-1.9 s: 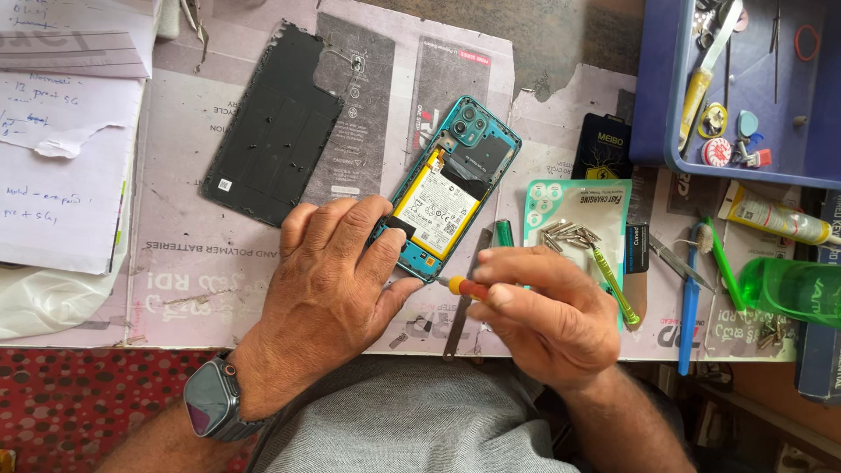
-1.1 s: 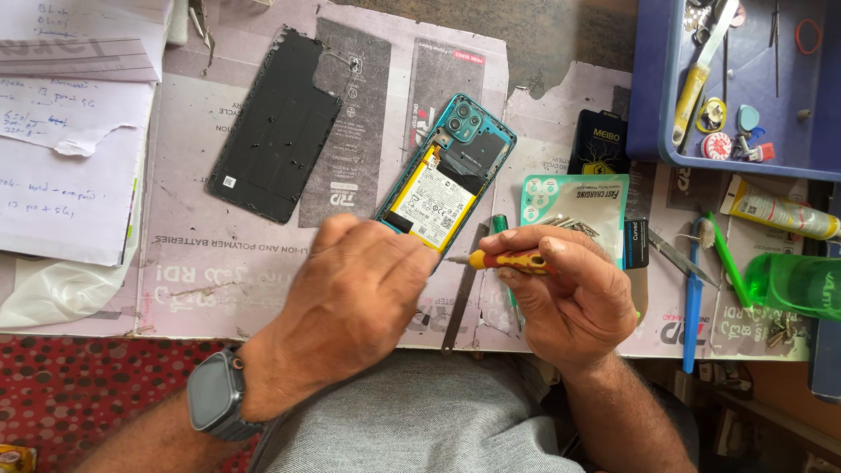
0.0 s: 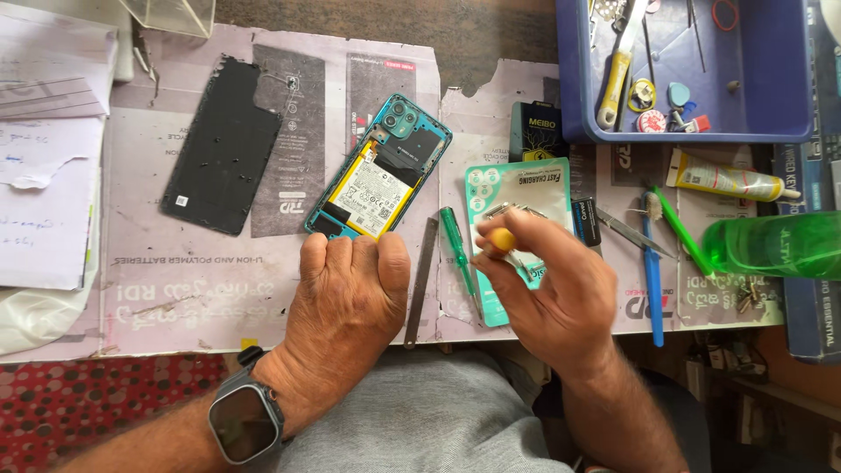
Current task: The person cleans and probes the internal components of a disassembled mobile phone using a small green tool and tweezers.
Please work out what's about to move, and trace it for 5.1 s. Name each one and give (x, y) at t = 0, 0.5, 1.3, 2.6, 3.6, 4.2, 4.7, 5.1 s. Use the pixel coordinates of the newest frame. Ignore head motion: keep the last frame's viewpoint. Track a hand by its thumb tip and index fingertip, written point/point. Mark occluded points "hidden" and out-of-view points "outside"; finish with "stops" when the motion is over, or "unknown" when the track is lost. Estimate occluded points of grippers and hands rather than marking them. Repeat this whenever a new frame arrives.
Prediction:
opened teal smartphone: (380, 173) (358, 200) (366, 200) (387, 192) (387, 192) (389, 141) (384, 156) (385, 161)
red and yellow screwdriver: (503, 244) (366, 174) (359, 173) (365, 170) (368, 181) (477, 211) (531, 225) (504, 218)
left hand: (377, 263)/(388, 242) (373, 263)/(384, 234) (359, 263)/(375, 240) (221, 197)/(197, 139) (182, 151)/(164, 117) (344, 236)/(330, 184) (341, 249)/(337, 217) (349, 259)/(337, 233)
right hand: (476, 260)/(515, 212) (359, 196)/(348, 133) (357, 200)/(355, 147) (358, 197)/(354, 145) (361, 210)/(358, 158) (471, 213)/(518, 151) (499, 228)/(532, 182) (483, 223)/(491, 183)

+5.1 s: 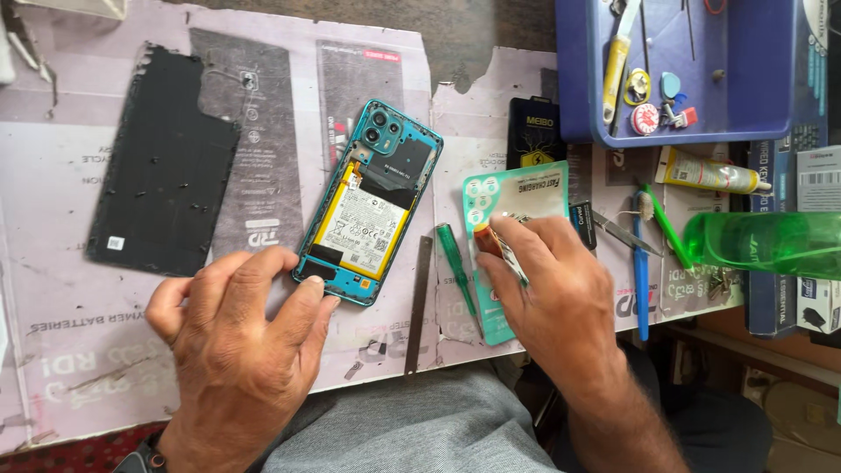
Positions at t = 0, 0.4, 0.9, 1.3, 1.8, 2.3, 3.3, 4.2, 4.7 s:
opened teal smartphone: (369, 201) (362, 205) (357, 210) (348, 215) (349, 220) (343, 223) stops
green-handled screwdriver: (456, 269) (431, 261) (440, 332) (401, 343) (376, 361) (355, 347) (351, 337) (353, 347) (346, 343)
left hand: (331, 310)/(317, 285) (334, 310)/(318, 288) (335, 318)/(314, 298) (338, 328)/(312, 276) (365, 327)/(300, 281) (353, 334)/(266, 275) (348, 325)/(260, 283) (350, 329)/(267, 288) (350, 327)/(267, 290)
right hand: (478, 263)/(489, 224) (457, 288)/(456, 226) (452, 332)/(457, 307) (415, 341)/(421, 320) (398, 351)/(400, 340) (384, 351)/(388, 333) (387, 351)/(389, 335) (375, 347)/(380, 337) (377, 339)/(375, 332)

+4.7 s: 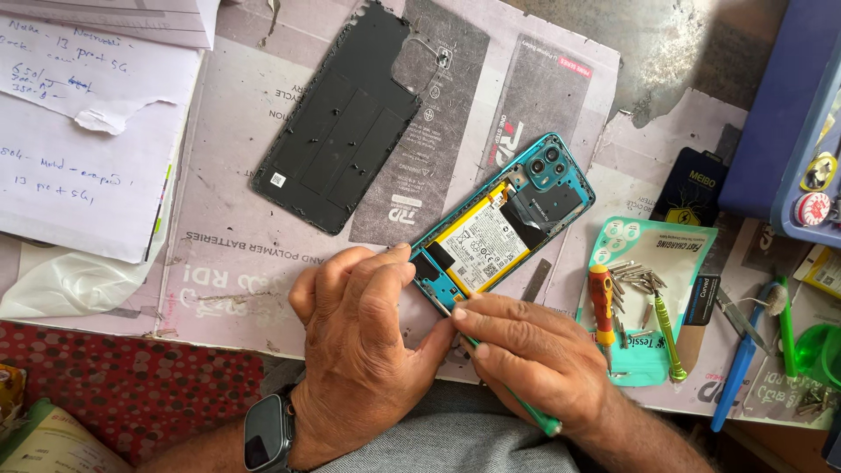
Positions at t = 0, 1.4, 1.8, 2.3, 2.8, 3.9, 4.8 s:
green-handled screwdriver: (506, 378) (525, 374) (526, 359) (528, 351) (528, 350) (523, 353) (525, 342)
right hand: (473, 344)/(487, 346) (471, 346)/(500, 337) (469, 332)/(502, 320) (476, 329)/(509, 324) stops

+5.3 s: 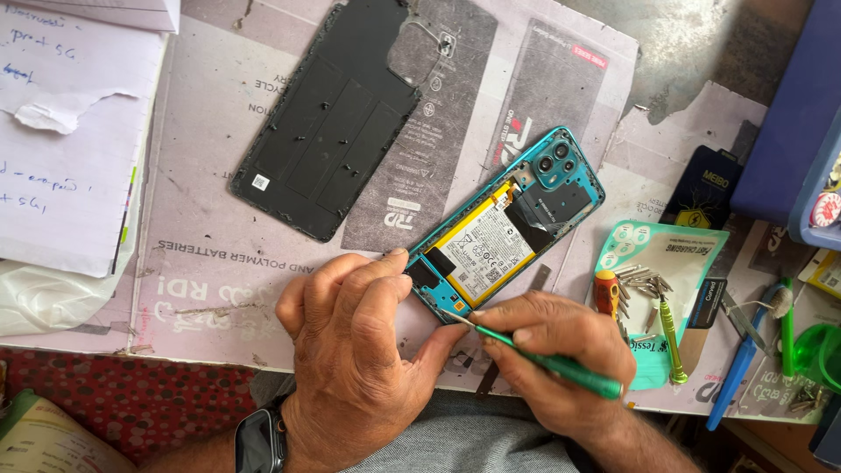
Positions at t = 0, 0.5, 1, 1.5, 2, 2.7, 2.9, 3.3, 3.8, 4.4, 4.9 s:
opened teal smartphone: (501, 225) (501, 223) (503, 220) (504, 220) (501, 220) (508, 223) (512, 225) (524, 227) (502, 227) (491, 220) (493, 225)
green-handled screwdriver: (543, 359) (533, 379) (535, 366) (535, 353) (539, 354) (625, 396) (635, 338) (551, 306) (554, 320) stops
metal tweezers: (740, 322) (740, 322) (740, 322) (740, 322) (740, 322) (740, 322) (740, 322) (740, 322) (740, 322) (732, 323) outside
left hand: (452, 324)/(400, 273) (447, 329)/(402, 274) (453, 332)/(404, 276) (452, 330)/(405, 272) (454, 323)/(404, 276) (454, 327)/(405, 274) (460, 319)/(414, 270) (469, 317)/(426, 266) (449, 310)/(408, 278) (434, 303)/(410, 252) (434, 309)/(401, 267)
right hand: (486, 344)/(523, 335) (479, 360)/(506, 350) (477, 342)/(519, 331) (477, 337)/(516, 327) (484, 338)/(519, 325) (553, 365)/(586, 350) (585, 372)/(654, 306) (533, 343)/(585, 278) (730, 389)/(758, 390) (787, 355)/(808, 333) outside

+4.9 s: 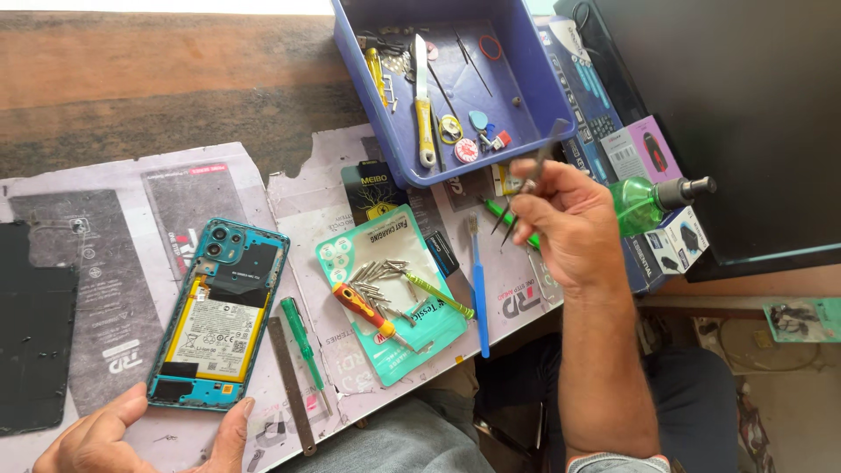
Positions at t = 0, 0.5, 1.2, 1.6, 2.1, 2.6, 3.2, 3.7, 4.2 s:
opened teal smartphone: (219, 317) (201, 311) (189, 308) (192, 313) (298, 369) (289, 341) (216, 319) stops
metal tweezers: (530, 184) (383, 354) (317, 367) (311, 362) (310, 366) (309, 369) (313, 333) (316, 328) (321, 322)
left hand: (229, 411)/(133, 406) (234, 407)/(118, 398) (215, 405)/(112, 398) (218, 406)/(107, 398) (270, 434)/(219, 411) (243, 427)/(213, 404) (245, 417)/(102, 389) (242, 411)/(107, 390) (239, 411)/(108, 388)
right hand: (517, 206)/(519, 171) (328, 387)/(331, 358) (240, 391)/(220, 374) (222, 389)/(202, 376) (260, 429)/(262, 426) (253, 415)/(260, 400) (227, 379)/(221, 368) (232, 368)/(224, 358) (235, 366)/(225, 342)

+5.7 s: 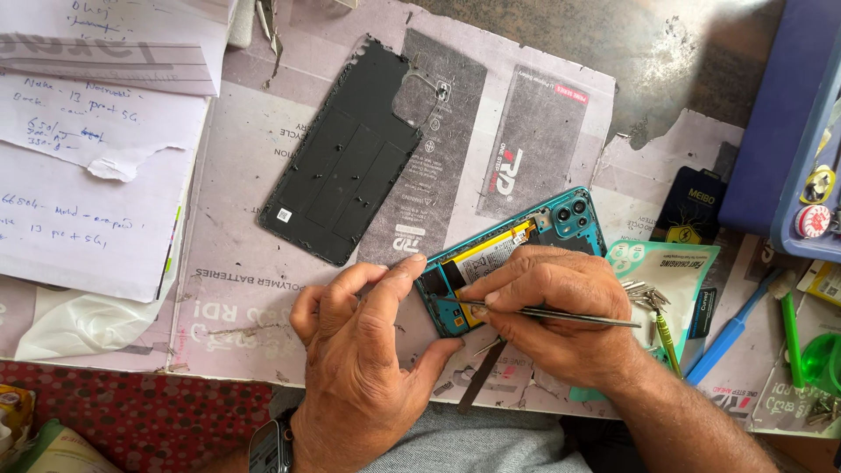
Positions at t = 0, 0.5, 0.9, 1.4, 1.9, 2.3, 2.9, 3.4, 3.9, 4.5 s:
opened teal smartphone: (509, 258) (506, 253) (504, 251) (506, 247) (508, 249) (508, 248) (516, 249) (508, 264) (517, 273) (510, 251)
metal tweezers: (552, 314) (534, 320) (532, 316) (529, 298) (532, 307) (540, 302) (562, 315) (569, 432) (694, 468) (526, 352)
flat dark metal strip: (482, 373) (482, 373) (482, 373) (482, 373) (482, 373) (482, 373) (482, 373) (520, 359) (590, 311) (590, 311)
left hand: (453, 349)/(406, 265) (457, 353)/(398, 268) (457, 352)/(398, 266) (458, 349)/(397, 267) (458, 351)/(397, 272) (455, 350)/(398, 270) (458, 348)/(406, 269) (451, 347)/(398, 304) (472, 362)/(410, 294) (468, 354)/(405, 276)
right hand: (483, 310)/(501, 306) (474, 311)/(493, 304) (472, 302)/(492, 299) (472, 291)/(491, 286) (473, 296)/(494, 292) (471, 292)/(494, 290) (496, 308)/(524, 296) (539, 442)/(584, 431) (590, 436)/(610, 419) (471, 340)/(490, 323)

